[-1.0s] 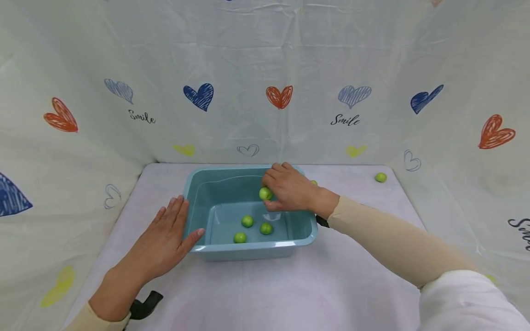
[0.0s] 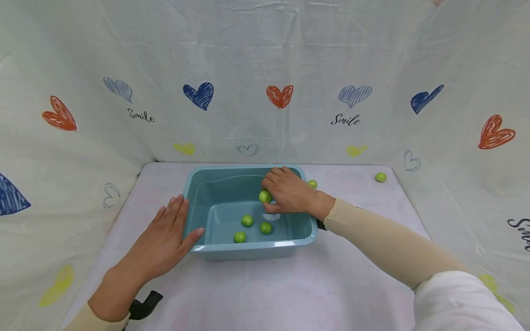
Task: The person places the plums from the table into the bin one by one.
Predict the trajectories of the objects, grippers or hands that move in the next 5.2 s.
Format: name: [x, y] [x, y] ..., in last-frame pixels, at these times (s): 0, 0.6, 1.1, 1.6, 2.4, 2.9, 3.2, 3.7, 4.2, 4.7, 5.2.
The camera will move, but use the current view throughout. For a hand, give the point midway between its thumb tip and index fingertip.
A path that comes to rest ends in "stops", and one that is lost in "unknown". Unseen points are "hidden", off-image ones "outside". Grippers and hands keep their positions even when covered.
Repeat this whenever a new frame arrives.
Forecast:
green plum: [265, 197] [263, 214] stops
green plum: [381, 177] [381, 177] [381, 177] [381, 177] [381, 177] [381, 177] [381, 177] [377, 176] [379, 181] [371, 180] [351, 168]
right hand: [263, 199] [261, 200] [266, 190] [308, 170] [379, 172] [390, 178] [388, 179] [385, 182] [383, 186] [376, 185] [353, 172]

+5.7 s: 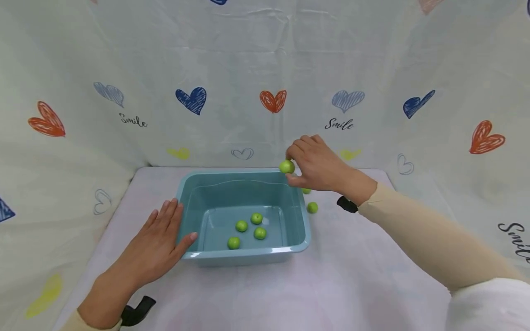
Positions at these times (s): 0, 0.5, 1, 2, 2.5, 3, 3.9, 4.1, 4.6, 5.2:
green plum: [287, 166] [239, 186] [222, 199] [217, 208] [202, 218] stops
green plum: [312, 208] [312, 208] [312, 208] [312, 208] [312, 208] [312, 208] [312, 208] [312, 208] [313, 208] [326, 198]
right hand: [288, 168] [240, 187] [225, 201] [220, 211] [219, 212] [231, 183] [315, 190] [316, 202] [314, 210] [328, 199]

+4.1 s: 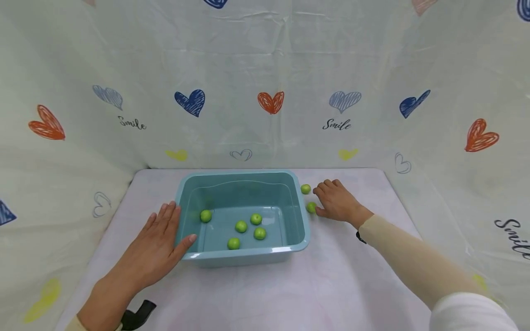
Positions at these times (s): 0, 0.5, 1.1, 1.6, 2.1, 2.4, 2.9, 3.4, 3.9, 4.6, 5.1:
green plum: [311, 208] [312, 208] [325, 197] [326, 195] [324, 185] [315, 174] [285, 151] [240, 171] [227, 188] [230, 191] [227, 221]
right hand: [315, 201] [313, 210] [326, 199] [328, 197] [326, 187] [317, 175] [286, 152] [239, 171] [229, 188] [233, 192] [233, 193]

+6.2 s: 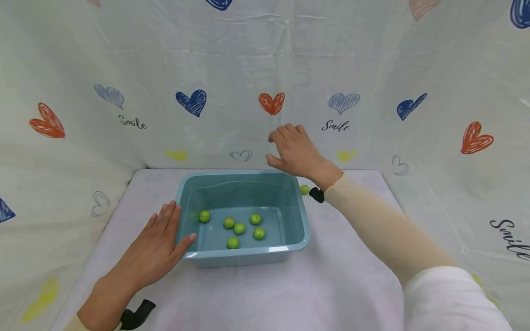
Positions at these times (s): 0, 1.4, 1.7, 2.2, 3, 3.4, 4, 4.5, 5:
green plum: [304, 189] [304, 190] [304, 189] [306, 189] [317, 186] [319, 185] [312, 174] [280, 183] [263, 196]
right hand: [267, 149] [308, 190] [308, 191] [307, 191] [320, 190] [321, 187] [314, 176] [283, 184] [265, 197]

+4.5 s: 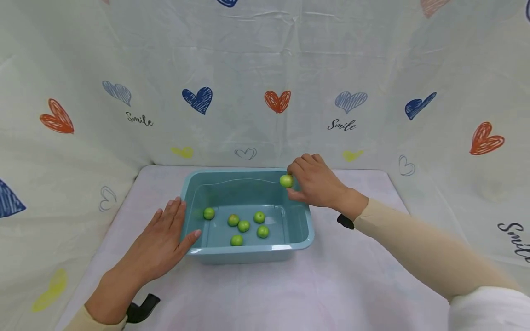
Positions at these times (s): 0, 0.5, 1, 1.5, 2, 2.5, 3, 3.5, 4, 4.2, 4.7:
green plum: [287, 181] [270, 194] [269, 195] [267, 186] [242, 175] [238, 183] [234, 185] [270, 208] stops
right hand: [288, 183] [270, 196] [269, 197] [268, 190] [242, 180] [240, 187] [238, 188] [239, 187] [245, 168] [255, 160] [283, 197]

